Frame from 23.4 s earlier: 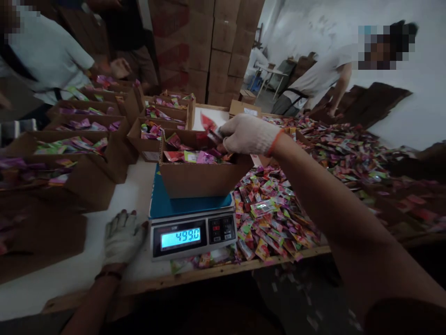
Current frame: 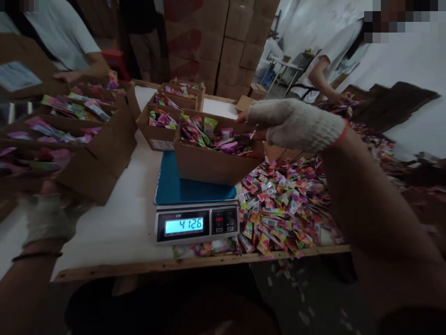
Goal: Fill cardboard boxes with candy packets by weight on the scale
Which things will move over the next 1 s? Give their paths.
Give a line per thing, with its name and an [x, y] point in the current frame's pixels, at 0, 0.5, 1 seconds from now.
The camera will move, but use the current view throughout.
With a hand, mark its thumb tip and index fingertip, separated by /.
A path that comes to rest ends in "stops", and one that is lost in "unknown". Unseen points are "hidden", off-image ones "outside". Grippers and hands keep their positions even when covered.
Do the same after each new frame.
purple candy packet: hidden [228, 147] [289, 104]
open cardboard box of candy packets: [54, 171] [67, 150] [67, 150]
right hand: [247, 138]/[230, 130] [240, 156]/[213, 159] [272, 111]/[271, 109]

